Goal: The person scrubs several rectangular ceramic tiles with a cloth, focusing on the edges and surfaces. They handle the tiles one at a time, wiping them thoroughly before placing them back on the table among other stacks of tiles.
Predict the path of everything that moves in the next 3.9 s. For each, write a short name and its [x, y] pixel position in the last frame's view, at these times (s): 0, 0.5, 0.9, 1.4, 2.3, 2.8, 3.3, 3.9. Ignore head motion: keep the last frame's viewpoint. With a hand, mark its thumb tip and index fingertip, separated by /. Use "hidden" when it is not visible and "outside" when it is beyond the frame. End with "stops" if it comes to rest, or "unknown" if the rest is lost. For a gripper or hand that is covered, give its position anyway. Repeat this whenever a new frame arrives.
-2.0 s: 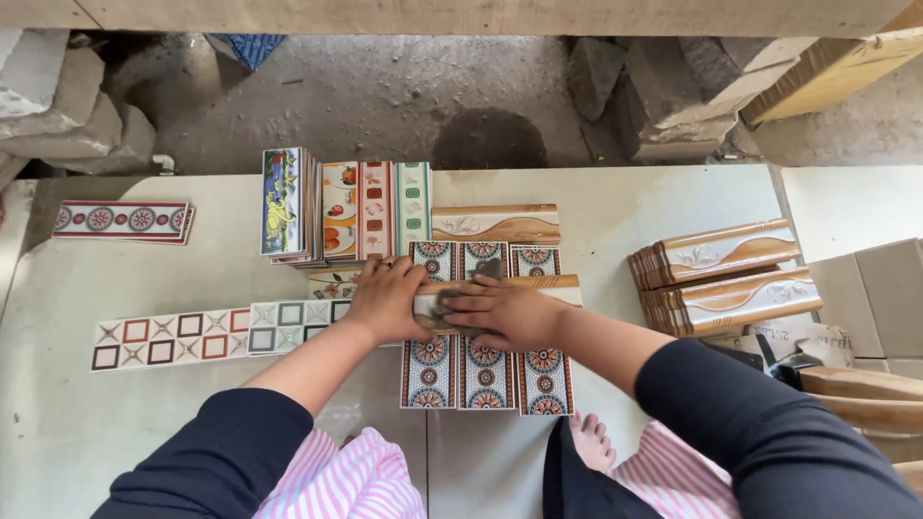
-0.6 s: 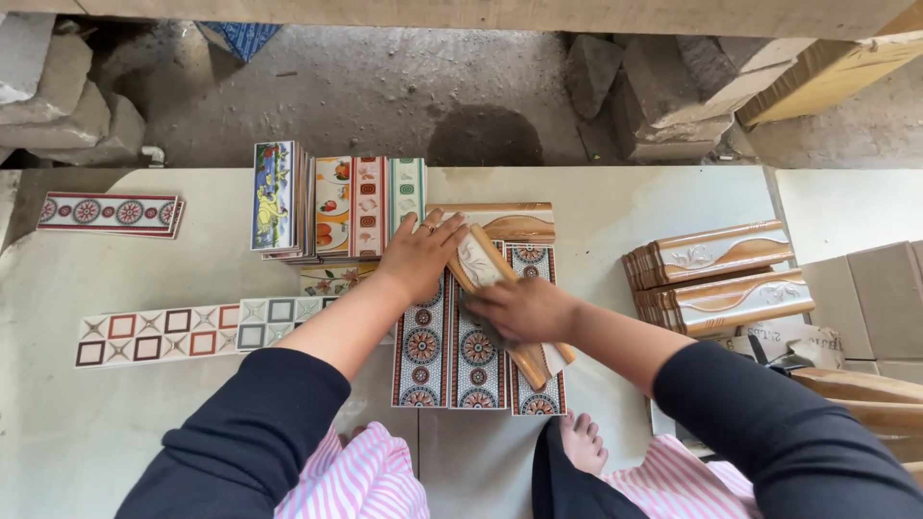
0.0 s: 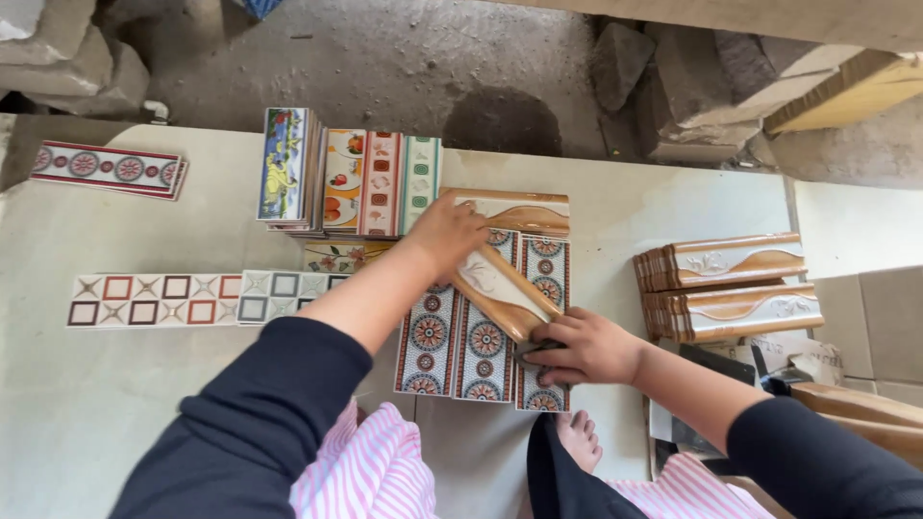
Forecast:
brown and white wave-pattern ceramic tile: [498, 288] [516, 293] [496, 296] [502, 296] [508, 298] [507, 291] [502, 292] [487, 301]
dark gray cloth: [537, 350] [488, 287] [568, 258] [576, 290] [490, 287] [478, 307] [575, 251] [517, 274]
left hand: [461, 260]/[481, 240] [449, 333]/[436, 279] [459, 337]/[438, 285] [458, 344]/[438, 293] stops
right hand: [538, 380]/[526, 357] [459, 313]/[451, 296] [561, 277]/[560, 262] [536, 302]/[524, 286] [492, 329]/[474, 306] [464, 331]/[450, 308] [580, 276]/[567, 254] [513, 299]/[515, 258]

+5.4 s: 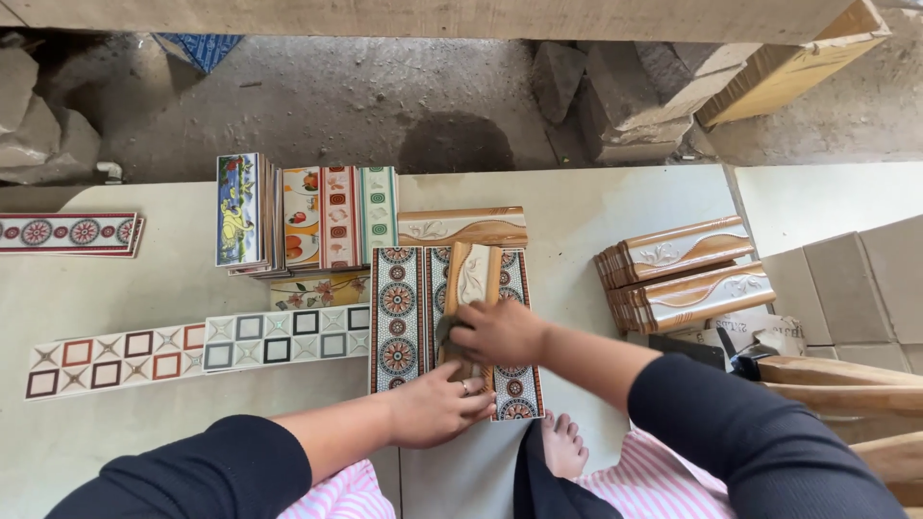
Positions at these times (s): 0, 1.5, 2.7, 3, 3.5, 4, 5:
dark gray cloth: [450, 333] [475, 269] [446, 348] [482, 237] [478, 339] [492, 326] [482, 309]
right hand: [461, 349]/[462, 333] [479, 289]/[480, 269] [457, 358]/[458, 351] [506, 257]/[488, 241] [474, 340]/[484, 325] [493, 343]/[499, 325] [467, 361]/[441, 326]

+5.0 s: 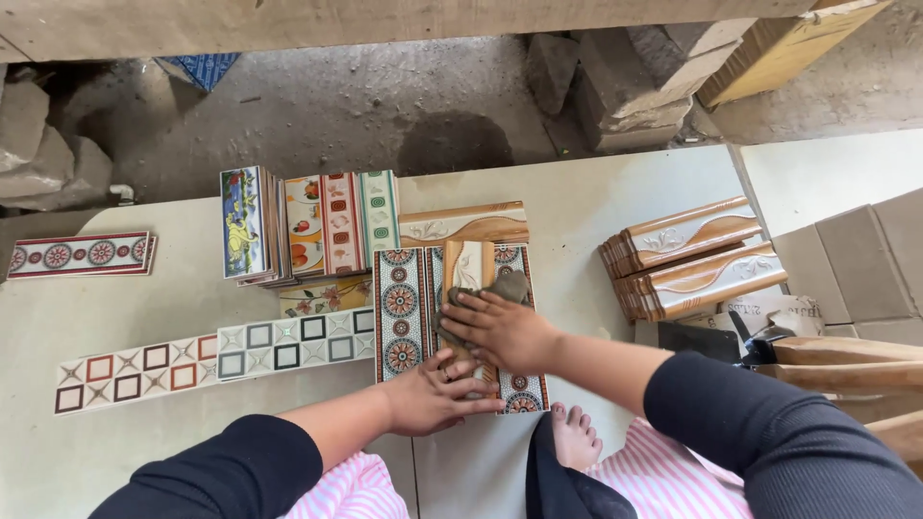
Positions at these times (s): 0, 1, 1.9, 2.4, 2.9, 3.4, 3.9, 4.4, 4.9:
brown and white wave-pattern ceramic tile: [469, 320] [472, 321] [472, 328] [473, 319] [472, 324] [473, 325] [471, 324] [491, 211] [468, 215]
dark gray cloth: [483, 303] [467, 280] [478, 282] [469, 366] [487, 408] [522, 334] [558, 254] [568, 245] [545, 245]
left hand: [463, 415]/[499, 403] [463, 413]/[498, 401] [455, 415]/[467, 350] [451, 420]/[457, 326] [446, 416]/[456, 318] [442, 322]/[498, 305] [473, 295]/[494, 305] [466, 233]/[475, 185] [458, 244]/[451, 206]
right hand: [471, 355]/[443, 322] [465, 332]/[458, 325] [467, 341]/[448, 302] [483, 433]/[448, 404] [471, 381]/[492, 407] [511, 274]/[505, 292] [574, 203]/[554, 219] [564, 190]/[552, 209] [520, 207]/[526, 209]

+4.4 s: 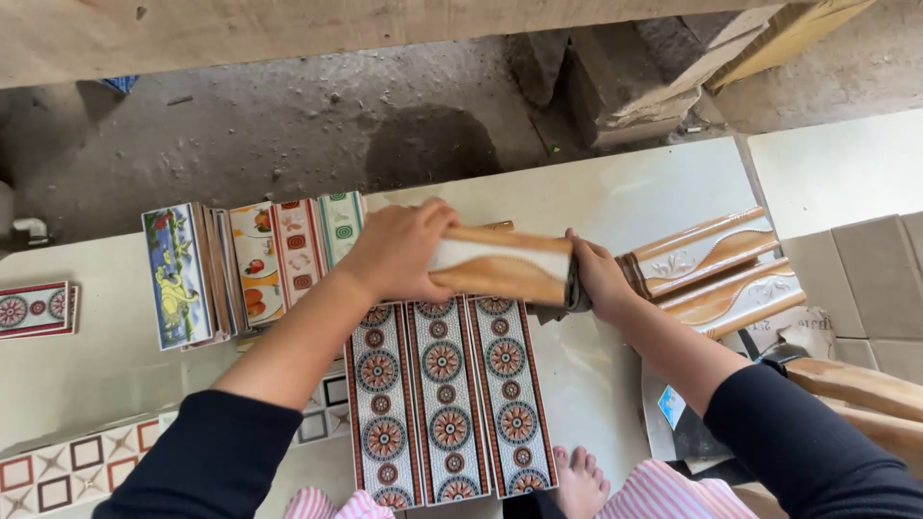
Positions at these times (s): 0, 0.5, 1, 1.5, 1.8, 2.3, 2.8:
brown and white wave-pattern ceramic tile: [476, 264] [448, 249] [450, 252] [451, 252] [452, 252] [447, 259] [447, 259]
dark gray cloth: [568, 293] [538, 280] [533, 279] [532, 283] [568, 294] [721, 271] [731, 254]
left hand: [448, 294]/[455, 232] [438, 282]/[428, 235] [443, 278]/[431, 243] [434, 276]/[433, 240] [442, 272]/[436, 235] [547, 283]/[547, 259] [530, 344]/[539, 316]
right hand: [561, 229]/[547, 245] [508, 238]/[515, 235] [518, 242]/[520, 229] [518, 252]/[521, 237] [547, 269]/[544, 245] [679, 293]/[647, 244] [668, 280]/[658, 265]

